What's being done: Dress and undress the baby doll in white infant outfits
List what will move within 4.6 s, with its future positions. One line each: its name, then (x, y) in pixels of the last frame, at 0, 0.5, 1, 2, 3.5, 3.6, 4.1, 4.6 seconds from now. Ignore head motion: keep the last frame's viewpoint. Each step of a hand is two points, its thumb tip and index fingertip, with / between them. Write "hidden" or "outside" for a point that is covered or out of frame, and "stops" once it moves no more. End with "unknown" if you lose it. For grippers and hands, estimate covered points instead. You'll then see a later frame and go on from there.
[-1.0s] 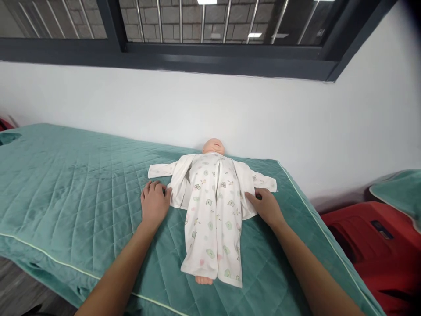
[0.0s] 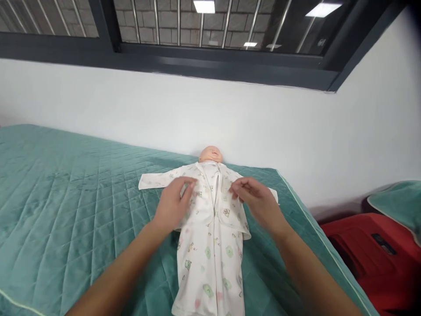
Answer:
left hand: (192, 184)/(196, 183) (204, 163)/(207, 163) (212, 160)/(214, 162) (209, 162)/(212, 162) stops
right hand: (236, 183)/(234, 188) (215, 165)/(220, 169) (213, 168)/(215, 170) (213, 163)/(212, 162) (216, 165)/(211, 167) stops

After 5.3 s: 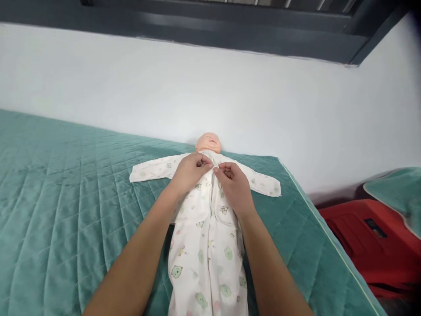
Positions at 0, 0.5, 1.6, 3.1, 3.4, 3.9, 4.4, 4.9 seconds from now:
left hand: (211, 164)/(212, 166) (213, 164)/(215, 166) (212, 167)/(212, 162) (211, 188)/(208, 190) (215, 186)/(213, 189) (214, 189)/(210, 186) (216, 191)/(215, 185) (210, 189)/(210, 183)
right hand: (216, 168)/(218, 168) (217, 167)/(217, 167) (213, 173)/(214, 168) (215, 183)/(213, 185) (217, 183)/(214, 185) (212, 192)/(212, 188) (214, 191)/(212, 186) (214, 189)/(214, 187)

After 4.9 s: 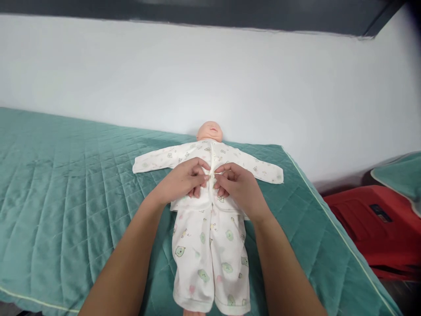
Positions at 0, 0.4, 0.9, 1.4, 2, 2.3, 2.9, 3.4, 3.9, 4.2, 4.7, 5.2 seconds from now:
left hand: (211, 175)/(211, 170) (209, 177)/(211, 177) (197, 157)/(198, 150) (193, 158)/(195, 149) (147, 170)/(154, 154) (136, 169)/(142, 153) (137, 172)/(143, 160) (137, 171)/(142, 159) (149, 170)/(152, 154) (150, 170)/(152, 153) (148, 166)/(152, 153) (148, 171)/(148, 156)
right hand: (216, 175)/(216, 174) (214, 174)/(215, 174) (215, 173)/(211, 175) (225, 165)/(227, 151) (256, 174)/(263, 160) (262, 176)/(268, 167) (273, 168)/(279, 170) (287, 162)/(291, 159) (271, 169)/(272, 161) (271, 169)/(270, 162) (272, 172)/(272, 164) (279, 168)/(281, 160)

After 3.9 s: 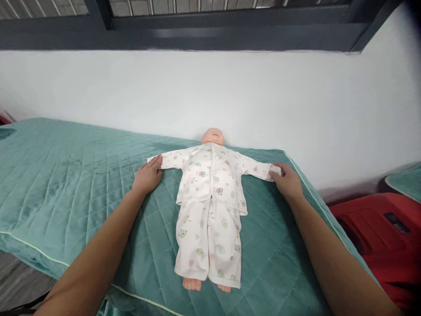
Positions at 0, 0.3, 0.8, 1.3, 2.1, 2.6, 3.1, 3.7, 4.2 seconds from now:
white printed baby pants: (209, 240) (209, 240) (209, 240) (209, 240) (209, 240) (209, 240) (206, 243) (207, 245) (210, 249)
left hand: (159, 169)/(162, 155) (159, 169)/(162, 155) (158, 166)/(161, 155) (158, 170)/(158, 157) (164, 206)/(170, 188) (167, 243)/(178, 222) (177, 276)/(183, 277) (196, 293)/(208, 272) (204, 286)/(213, 278)
right hand: (271, 172)/(272, 164) (271, 172)/(271, 165) (271, 174)/(272, 167) (278, 170)/(280, 163) (248, 207)/(251, 188) (245, 258)/(242, 234) (202, 289)/(192, 280) (236, 305)/(229, 276) (241, 296)/(235, 291)

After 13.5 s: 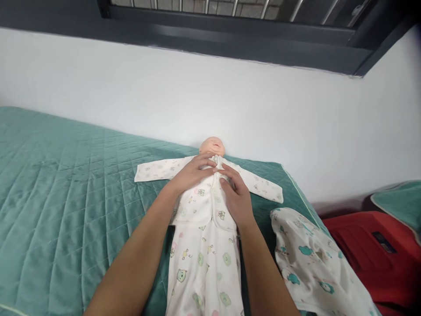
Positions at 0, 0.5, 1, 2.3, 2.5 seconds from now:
white printed baby shirt: (210, 191) (212, 190) (212, 192) (210, 184) (209, 183)
left hand: (217, 169)/(219, 170) (221, 165)/(213, 175) (214, 191)/(216, 188) (182, 163)/(178, 165) (167, 162)/(166, 157)
right hand: (222, 179)/(219, 172) (223, 178)/(224, 169) (217, 188)/(221, 165) (239, 175)/(241, 177) (249, 179)/(251, 175)

